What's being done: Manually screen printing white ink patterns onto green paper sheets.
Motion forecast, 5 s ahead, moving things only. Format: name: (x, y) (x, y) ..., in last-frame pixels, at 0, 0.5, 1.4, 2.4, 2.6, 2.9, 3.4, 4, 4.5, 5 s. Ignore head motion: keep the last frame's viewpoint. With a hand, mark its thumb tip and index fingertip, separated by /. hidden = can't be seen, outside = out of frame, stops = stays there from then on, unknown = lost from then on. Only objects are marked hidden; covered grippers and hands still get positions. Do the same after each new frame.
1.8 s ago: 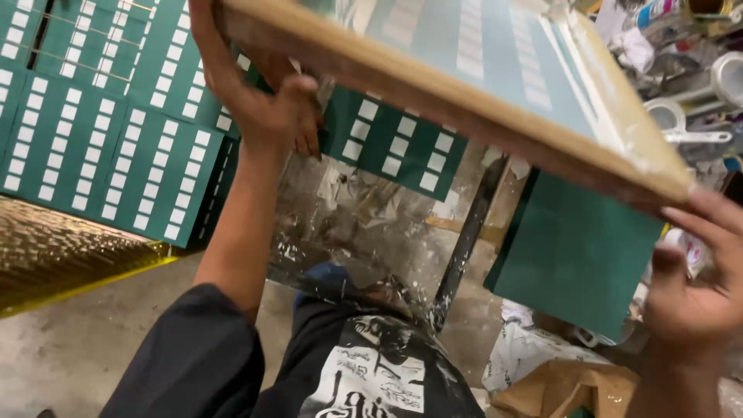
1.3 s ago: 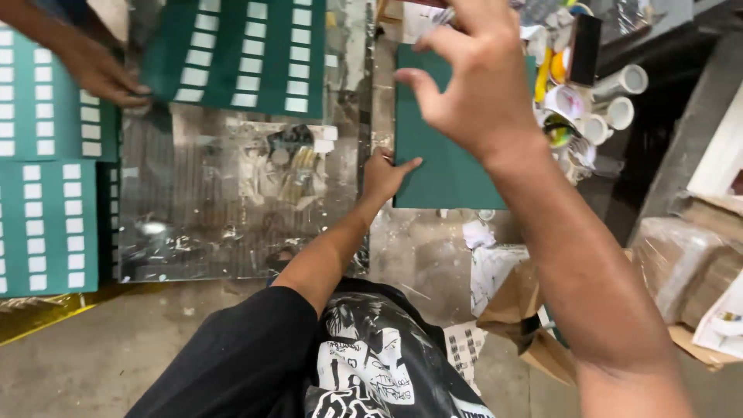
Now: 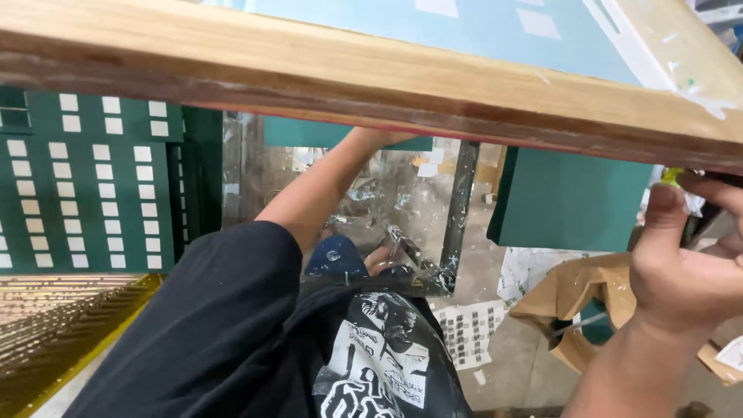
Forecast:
wooden screen printing frame: (406, 41) (440, 39) (669, 46) (402, 43) (394, 24) (401, 26) (400, 24) (398, 38) (407, 45) (420, 55)
ink-covered squeegee: hidden hidden hidden outside outside outside outside outside (432, 136) (433, 135)
green paper sheet: (331, 131) (330, 130) (361, 75) hidden hidden hidden hidden hidden hidden hidden
left hand: (421, 110)/(416, 85) (424, 121)/(429, 101) (422, 135)/(436, 49) (329, 209)/(273, 185) (332, 205)/(274, 180) (333, 205)/(283, 184) (328, 196)/(281, 183) (326, 199)/(279, 182) (332, 194)/(270, 178) (338, 183)/(281, 167)
right hand: (658, 209)/(680, 195) (671, 189)/(699, 176) (636, 135)/(666, 116) outside outside outside outside outside (431, 146)/(423, 129) (419, 153)/(423, 128)

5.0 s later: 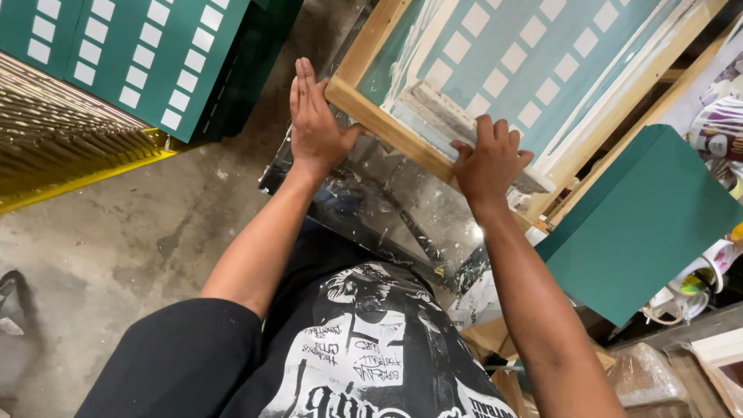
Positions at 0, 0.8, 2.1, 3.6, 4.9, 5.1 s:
wooden screen printing frame: (522, 52) outside (631, 31) outside (721, 122) (708, 135)
ink-covered squeegee: (482, 137) outside hidden hidden hidden hidden
green paper sheet: (639, 223) (639, 223) (639, 223) (457, 64) (453, 24) (483, 60)
left hand: (368, 128)/(323, 78) (367, 99)/(333, 55) (424, 74)/outside (452, 35)/outside (474, 139)/(529, 59) (447, 38)/outside
right hand: (458, 146)/(478, 125) outside (690, 235)/outside outside (722, 220)/outside (693, 223)/outside

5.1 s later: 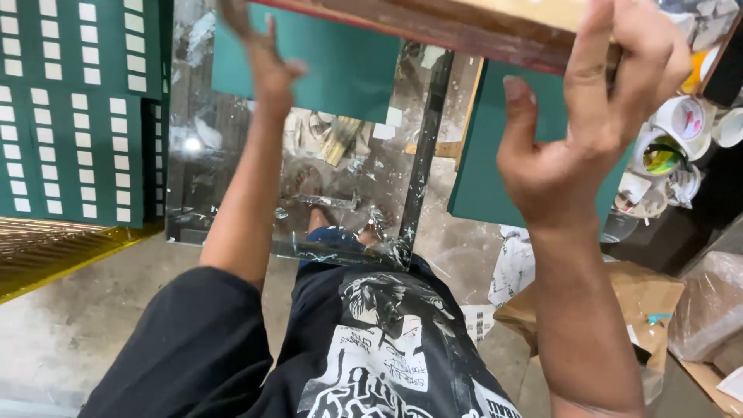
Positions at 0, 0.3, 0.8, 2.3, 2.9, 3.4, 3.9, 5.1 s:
wooden screen printing frame: (441, 21) (419, 25) outside outside outside outside outside outside
ink-covered squeegee: hidden hidden hidden outside outside (386, 29) (380, 106) outside
left hand: (290, 71)/(216, 10) (234, 80)/(155, 25) (385, 127)/(402, 53) (256, 161)/(205, 122) (266, 155)/(221, 125) (267, 159)/(219, 129) (286, 146)/(220, 122) (272, 133)/(226, 110)
right hand: (510, 100)/(594, 16) (516, 98)/(584, 21) (558, 58)/outside outside outside (388, 39)/(383, 18) (386, 118)/(382, 98) outside

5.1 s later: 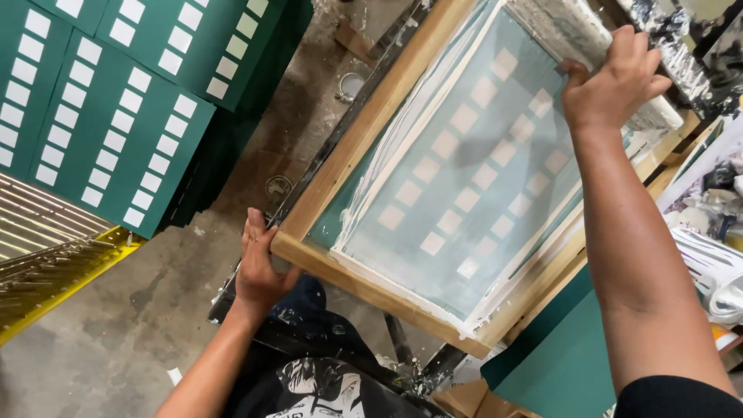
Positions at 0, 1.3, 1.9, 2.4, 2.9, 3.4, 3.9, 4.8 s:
wooden screen printing frame: (482, 163) outside outside (522, 415) (428, 300) (439, 291) outside (443, 176)
ink-covered squeegee: (598, 58) hidden hidden hidden hidden hidden hidden (577, 121)
green paper sheet: (569, 354) (569, 354) (484, 310) (385, 219) (305, 202) (348, 207) (363, 177) hidden
left hand: (303, 256)/(273, 228) (420, 295)/(407, 271) (420, 263)/(410, 262) (322, 159)/(313, 149) (401, 203)/(447, 219) (405, 263)/(444, 232) (401, 258)/(458, 204) (281, 244)/(238, 191)
right hand: (576, 78)/(609, 47) outside outside outside outside outside outside (530, 221)/(542, 203)

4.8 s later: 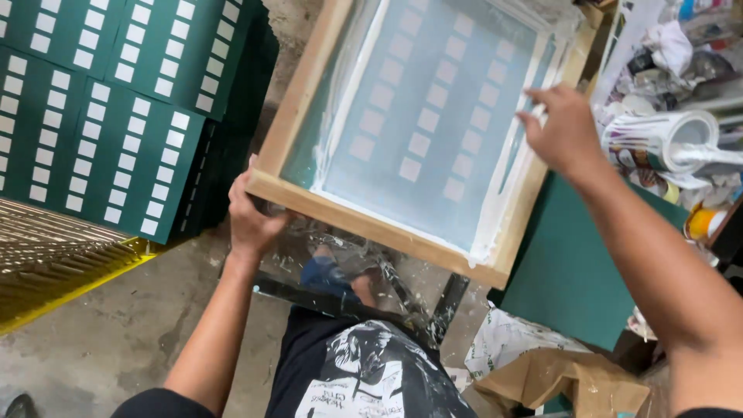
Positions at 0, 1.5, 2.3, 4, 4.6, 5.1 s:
wooden screen printing frame: (430, 104) (442, 127) (446, 152) (459, 112) (470, 243) (573, 309)
ink-covered squeegee: (528, 12) (448, 187) (411, 255) outside hidden hidden
green paper sheet: (586, 267) (586, 267) (586, 267) (586, 267) (586, 267) (518, 264)
left hand: (300, 211)/(252, 164) (317, 230)/(275, 201) (334, 231)/(282, 197) (313, 233)/(237, 170) (424, 244)/(404, 217) (464, 256)/(453, 253)
right hand: (520, 120)/(525, 99) (465, 194)/(461, 176) (422, 241)/(439, 227) (727, 272)/(697, 255) outside/(659, 312) outside/(651, 311)

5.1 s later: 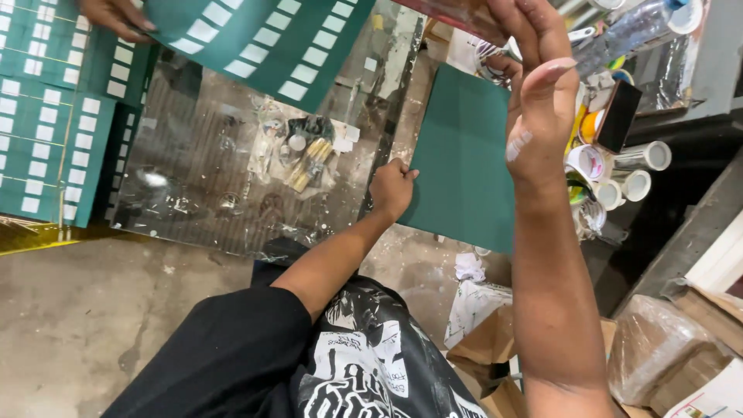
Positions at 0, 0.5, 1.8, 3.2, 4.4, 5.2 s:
wooden screen printing frame: (459, 14) outside outside (403, 29) outside (306, 12)
green paper sheet: (464, 157) (354, 101) (275, 123) (313, 95) hidden hidden
left hand: (417, 172)/(406, 174) (274, 98)/(274, 96) (374, 161)/(383, 120) (384, 154)/(376, 80) (202, 122)/(137, 78) (200, 144)/(144, 111)
right hand: (562, 63)/(525, 2) (603, 85)/(587, 38) (639, 128)/(633, 96) (572, 128)/(599, 76) outside outside

